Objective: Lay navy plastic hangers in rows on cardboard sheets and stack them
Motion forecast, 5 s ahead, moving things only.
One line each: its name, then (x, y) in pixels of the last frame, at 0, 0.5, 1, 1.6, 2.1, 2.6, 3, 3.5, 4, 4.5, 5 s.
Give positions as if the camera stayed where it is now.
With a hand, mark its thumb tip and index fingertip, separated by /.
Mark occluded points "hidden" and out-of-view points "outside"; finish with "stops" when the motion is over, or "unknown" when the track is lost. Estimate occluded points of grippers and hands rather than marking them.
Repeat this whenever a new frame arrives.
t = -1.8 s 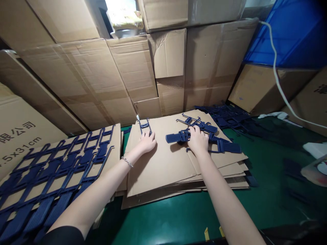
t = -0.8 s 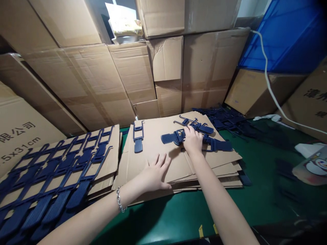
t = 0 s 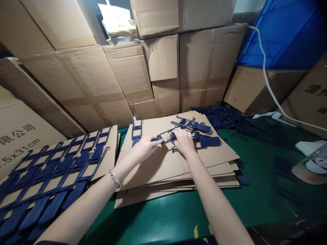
navy plastic hanger: (163, 138) (149, 130) (154, 133) (149, 133) stops
navy plastic hanger: (199, 141) (199, 141) (199, 141) (199, 141) (193, 140) (176, 138) (169, 134) (192, 122) (172, 119) (163, 131) (168, 131)
left hand: (156, 145)/(161, 141) (157, 142)/(155, 139) (154, 147)/(159, 145) (151, 147)/(156, 145) (170, 141)/(171, 141) (158, 127)/(160, 131) (143, 116)/(147, 119) (187, 151)/(187, 140) (187, 153)/(180, 139) (189, 161)/(188, 146) (190, 163)/(188, 146)
right hand: (178, 138)/(171, 132) (178, 138)/(173, 135) (178, 139)/(174, 137) (178, 138)/(173, 135) (172, 139)/(168, 137) (175, 134)/(172, 131) (175, 138)/(174, 129) (186, 133)/(194, 122) (171, 122)/(176, 112) (163, 133)/(164, 129) (171, 137)/(170, 130)

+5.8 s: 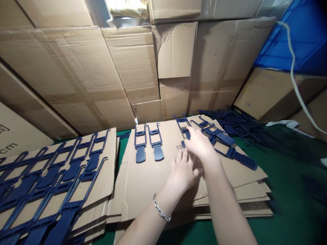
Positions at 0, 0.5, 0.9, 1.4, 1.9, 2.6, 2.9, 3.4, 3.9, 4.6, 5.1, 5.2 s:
navy plastic hanger: (141, 144) (141, 144) (141, 144) (139, 144) (137, 147) (137, 146) (133, 148) stops
navy plastic hanger: (156, 142) (156, 142) (155, 141) (156, 141) (152, 145) (154, 144) (153, 143) (151, 144) (149, 140) stops
navy plastic hanger: (186, 133) (174, 139) (172, 139) (171, 141) (171, 141) (171, 141) (171, 140) (168, 143) (167, 142) (169, 145) stops
navy plastic hanger: (229, 152) (229, 152) (229, 152) (229, 152) (229, 152) (229, 152) (229, 152) (229, 152) (220, 148) (167, 136) (155, 129) (156, 129)
navy plastic hanger: (215, 133) (215, 133) (215, 133) (215, 133) (215, 133) (215, 133) (215, 133) (215, 133) (215, 133) (209, 132) (205, 133) (204, 133)
left hand: (201, 168)/(195, 151) (185, 176)/(190, 180) (161, 152)/(161, 145) (154, 155)/(151, 146) (153, 161)/(152, 161) (151, 156)/(152, 149) (159, 157)/(162, 150) (158, 160)/(161, 154) (171, 149)/(172, 142) (173, 139)/(163, 123) (160, 136)/(163, 124) (163, 136)/(170, 132)
right hand: (189, 139)/(187, 129) (177, 152)/(175, 145) (170, 155)/(173, 146) (156, 161)/(155, 147) (152, 172)/(152, 151) (153, 171)/(154, 150) (171, 154)/(168, 146) (175, 156)/(170, 152) (213, 150)/(217, 148) (201, 130)/(200, 126) unknown

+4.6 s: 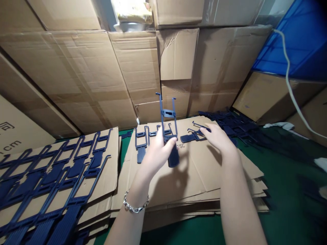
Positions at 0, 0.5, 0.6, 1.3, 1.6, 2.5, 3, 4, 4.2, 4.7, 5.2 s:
navy plastic hanger: (170, 133) (159, 127) (160, 127) (155, 143) (146, 135) (133, 128) (137, 129) (157, 131) (155, 135) (157, 134) (158, 136)
navy plastic hanger: (208, 132) (205, 133) (204, 133) (161, 129) (153, 127) (142, 120) (147, 120) (166, 123) (182, 122) (204, 139) (199, 138)
navy plastic hanger: (196, 136) (196, 136) (196, 136) (199, 136) (204, 141) (189, 138) (183, 136) (184, 139) stops
left hand: (175, 138)/(165, 123) (163, 134)/(166, 124) (165, 135)/(172, 131) (164, 141)/(154, 153) (155, 136)/(143, 147) (145, 134)/(132, 147) (150, 134)/(137, 147) (167, 138)/(160, 151) (165, 136)/(164, 145) (166, 141)/(168, 140) (166, 141)/(169, 145)

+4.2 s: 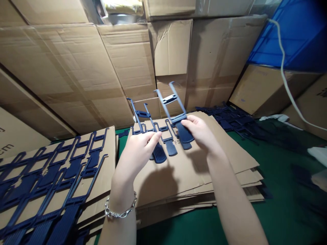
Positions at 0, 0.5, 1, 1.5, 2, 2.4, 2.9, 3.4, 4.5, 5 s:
navy plastic hanger: (150, 131) (151, 130) (153, 132) (153, 132) (150, 128) (158, 120) (214, 127) (205, 129) stops
navy plastic hanger: (177, 118) (201, 135) (195, 133) (191, 132) stops
navy plastic hanger: hidden hidden hidden hidden hidden hidden hidden hidden (295, 156) (185, 198)
left hand: (160, 133)/(160, 141) (162, 137)/(164, 137) (162, 138)/(165, 142) (163, 137)/(165, 143) (154, 138)/(160, 129) (155, 130)/(158, 130) (172, 149)/(174, 151) (210, 186)/(208, 173) (224, 178)/(221, 162) (183, 217)/(195, 189)
right hand: (181, 122)/(180, 125) (207, 143)/(205, 138) (201, 142)/(195, 135) (190, 142)/(189, 136) (182, 136)/(180, 131) (164, 133)/(164, 133) (219, 130)/(217, 132) (212, 137)/(210, 133) (280, 174)/(287, 158) (207, 197)/(196, 193)

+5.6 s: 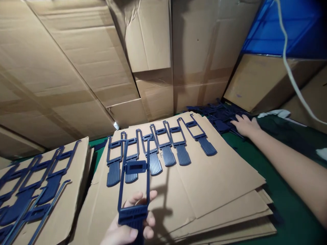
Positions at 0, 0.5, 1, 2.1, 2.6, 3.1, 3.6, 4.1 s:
navy plastic hanger: (134, 206) (132, 210) (127, 224) outside (113, 229) outside outside outside
bunch of navy plastic hangers: (240, 125) (247, 114) hidden outside (165, 186) outside outside outside
left hand: (138, 230)/(138, 197) (142, 233)/(138, 201) (137, 238)/(136, 202) outside (121, 224)/(131, 192) (101, 242)/(115, 213) (86, 237)/(90, 222) outside/(81, 218)
right hand: (238, 124)/(232, 124) (250, 116)/(245, 117) unknown

